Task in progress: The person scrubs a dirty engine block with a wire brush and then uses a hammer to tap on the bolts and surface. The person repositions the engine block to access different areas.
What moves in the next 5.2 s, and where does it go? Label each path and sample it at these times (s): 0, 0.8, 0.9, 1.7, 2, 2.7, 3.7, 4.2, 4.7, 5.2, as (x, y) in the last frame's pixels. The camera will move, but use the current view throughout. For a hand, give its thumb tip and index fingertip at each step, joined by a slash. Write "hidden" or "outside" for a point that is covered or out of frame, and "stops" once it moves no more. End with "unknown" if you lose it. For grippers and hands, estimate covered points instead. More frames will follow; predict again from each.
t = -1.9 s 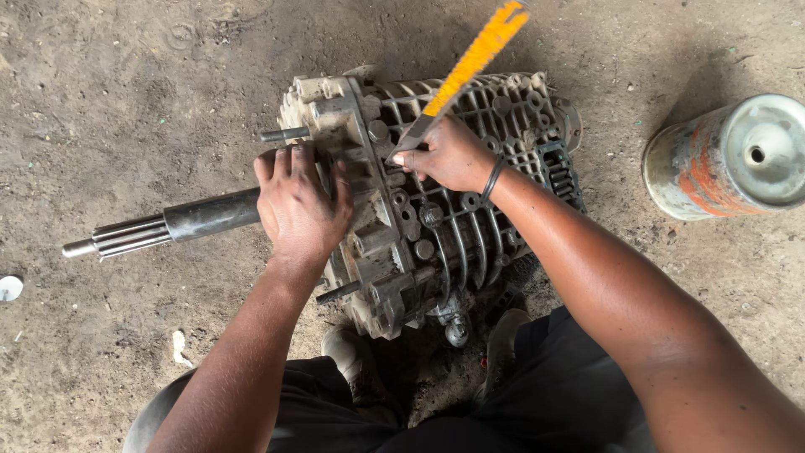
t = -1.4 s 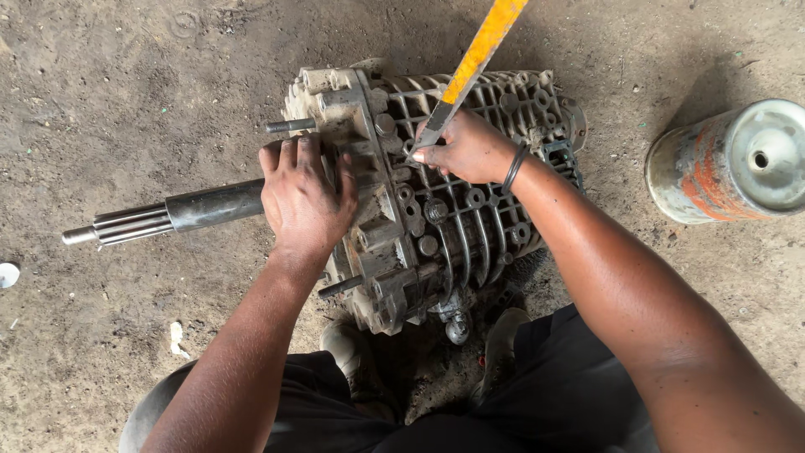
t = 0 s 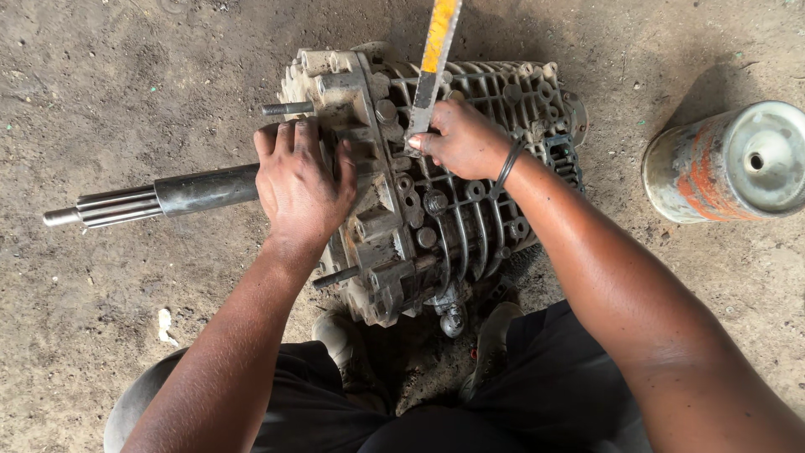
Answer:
yellow hacksaw blade: (435, 57) (428, 62) (419, 63) (431, 60) (429, 60) (430, 61) (427, 64) (439, 60) (448, 62) (472, 67)
right hand: (413, 140)/(420, 147) (410, 134)/(410, 132) (407, 136)/(405, 130) (412, 132)/(410, 134) (411, 133)/(408, 133) (404, 134)/(406, 139) (402, 138)/(401, 138) (408, 130)/(407, 130) (403, 137)/(404, 142) (412, 132)/(416, 142)

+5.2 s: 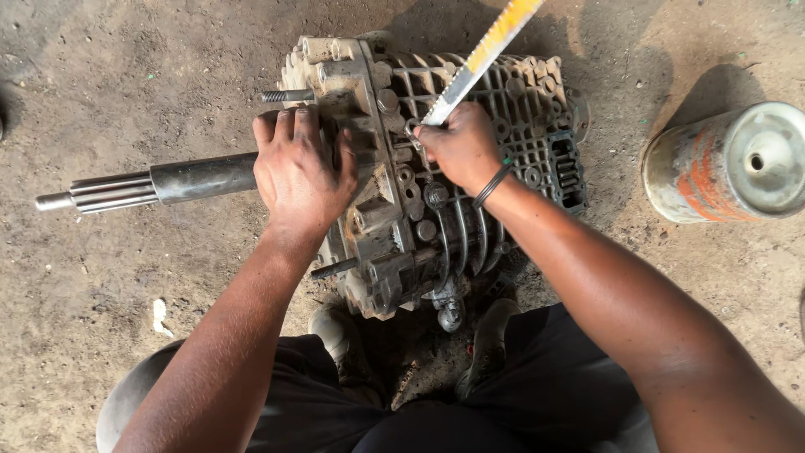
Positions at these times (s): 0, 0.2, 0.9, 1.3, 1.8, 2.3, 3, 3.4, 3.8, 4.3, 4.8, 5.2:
yellow hacksaw blade: (478, 63) (467, 66) (479, 83) (474, 176) (470, 241) (464, 265) (438, 258) (434, 295) (725, 123) (581, 232) (560, 245) (550, 238)
left hand: (340, 135)/(313, 120) (339, 135)/(312, 115) (333, 133)/(313, 124) (334, 131)/(306, 116) (336, 128)/(305, 113) (424, 235)/(438, 195) (430, 231)/(430, 211) (439, 243)/(436, 236) (372, 199)/(355, 176) (357, 147)/(345, 125) (357, 186)/(346, 162) (354, 214)/(337, 198)
right hand: (417, 126)/(420, 137) (407, 132)/(410, 144) (407, 152)/(412, 156) (413, 194)/(421, 195) (399, 220)/(408, 216) (393, 216)/(400, 208) (394, 228)/(401, 225) (415, 239)/(417, 244) (633, 104)/(632, 106) (547, 230)/(546, 236) (534, 249)/(554, 263) (507, 254)/(534, 261)

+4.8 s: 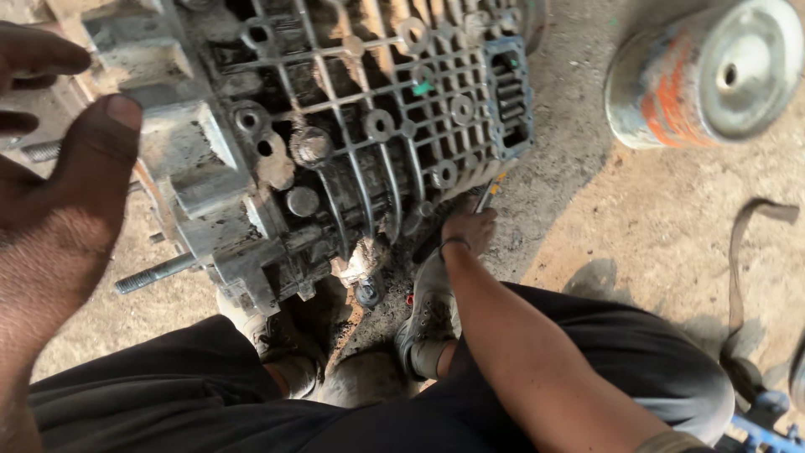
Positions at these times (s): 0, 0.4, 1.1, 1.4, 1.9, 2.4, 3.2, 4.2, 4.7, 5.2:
yellow hacksaw blade: (488, 195) (472, 191) stops
dark wire brush: (447, 226) (453, 207) (475, 166) (162, 381) outside outside (2, 376) outside outside outside
left hand: (115, 146)/(79, 104) (105, 195)/(68, 170) (18, 192)/outside outside outside/(79, 237) (130, 239)/(162, 233) outside (15, 209)/(10, 202) outside outside
right hand: (471, 197)/(494, 211) (442, 205)/(473, 210) (493, 103)/(470, 106) (158, 296)/(167, 287) outside outside outside outside/(36, 205) outside/(16, 247) outside/(59, 320)

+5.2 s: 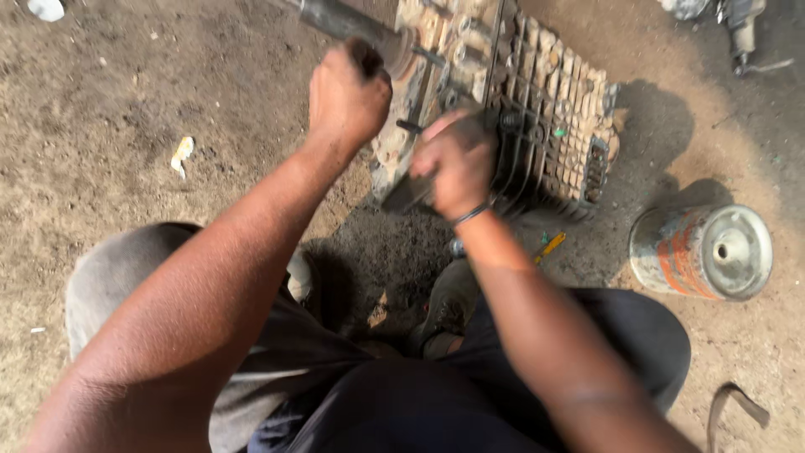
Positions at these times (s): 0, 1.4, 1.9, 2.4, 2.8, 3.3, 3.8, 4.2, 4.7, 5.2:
dark wire brush: (430, 170) (452, 171) (436, 193) (459, 155) (433, 175) (448, 154) (448, 157) (450, 147) (474, 127) (427, 163)
left hand: (366, 77)/(382, 67) (389, 88)/(389, 75) (388, 85)/(389, 78) (386, 87)/(390, 76) (381, 77)/(389, 71) (378, 78)/(385, 74) (371, 63)/(369, 52) (364, 65)/(371, 51) (369, 70)/(370, 66) (369, 65)/(371, 54)
right hand: (441, 120)/(430, 158) (448, 127)/(450, 137) (429, 140)/(435, 157) (486, 100)/(478, 136) (452, 118)/(446, 126) (442, 108)/(438, 126) (466, 97)/(458, 124) (476, 84)/(473, 95) (491, 74)/(483, 104) (434, 94)/(429, 106)

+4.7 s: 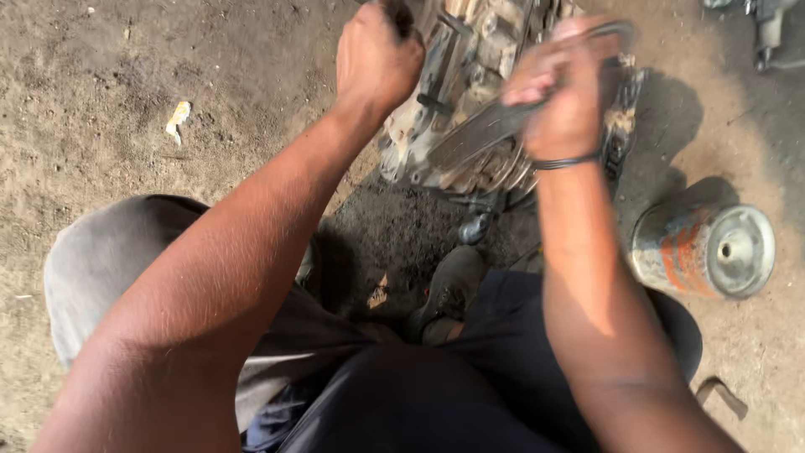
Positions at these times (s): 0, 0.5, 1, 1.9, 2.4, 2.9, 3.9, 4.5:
dark wire brush: (516, 111) (458, 145) (498, 102) (481, 157) (465, 170) (458, 157) (472, 188) (459, 219)
left hand: (402, 34)/(402, 29) (403, 28)/(405, 15) (400, 21)/(398, 15) (443, 160)/(425, 183) (425, 169)/(403, 161) (420, 157)/(430, 167) (439, 195)/(436, 187) (446, 223)/(446, 207)
right hand: (543, 52)/(530, 86) (475, 69)/(468, 83) (526, 26)/(519, 48) (516, 125)/(506, 123) (475, 158)/(474, 163) (485, 138)/(479, 143) (477, 174)/(475, 168) (469, 238)/(488, 229)

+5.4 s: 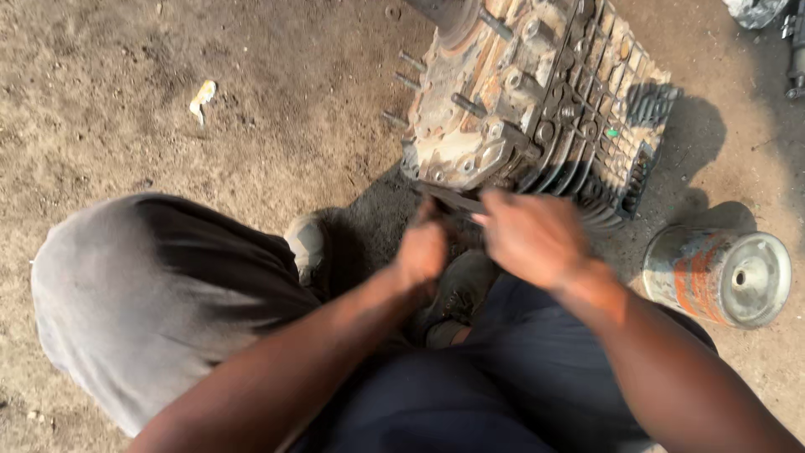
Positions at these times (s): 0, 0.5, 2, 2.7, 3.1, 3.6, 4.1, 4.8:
dark wire brush: (472, 205) (468, 202) (465, 160) (457, 138) (476, 141) (453, 151) (477, 157) (469, 197)
left hand: (444, 244)/(448, 243) (444, 249)/(459, 234) (432, 196)/(423, 146) (416, 182)/(419, 141) (420, 211)/(420, 139) (420, 195)/(407, 144) (433, 233)/(418, 163) (452, 257)/(425, 196)
right hand: (488, 218)/(502, 216) (492, 225)/(499, 214) (481, 147)/(490, 144) (471, 108)/(472, 120) (498, 124)/(497, 137) (463, 136)/(464, 145) (479, 155)/(492, 171) (481, 191)/(489, 187)

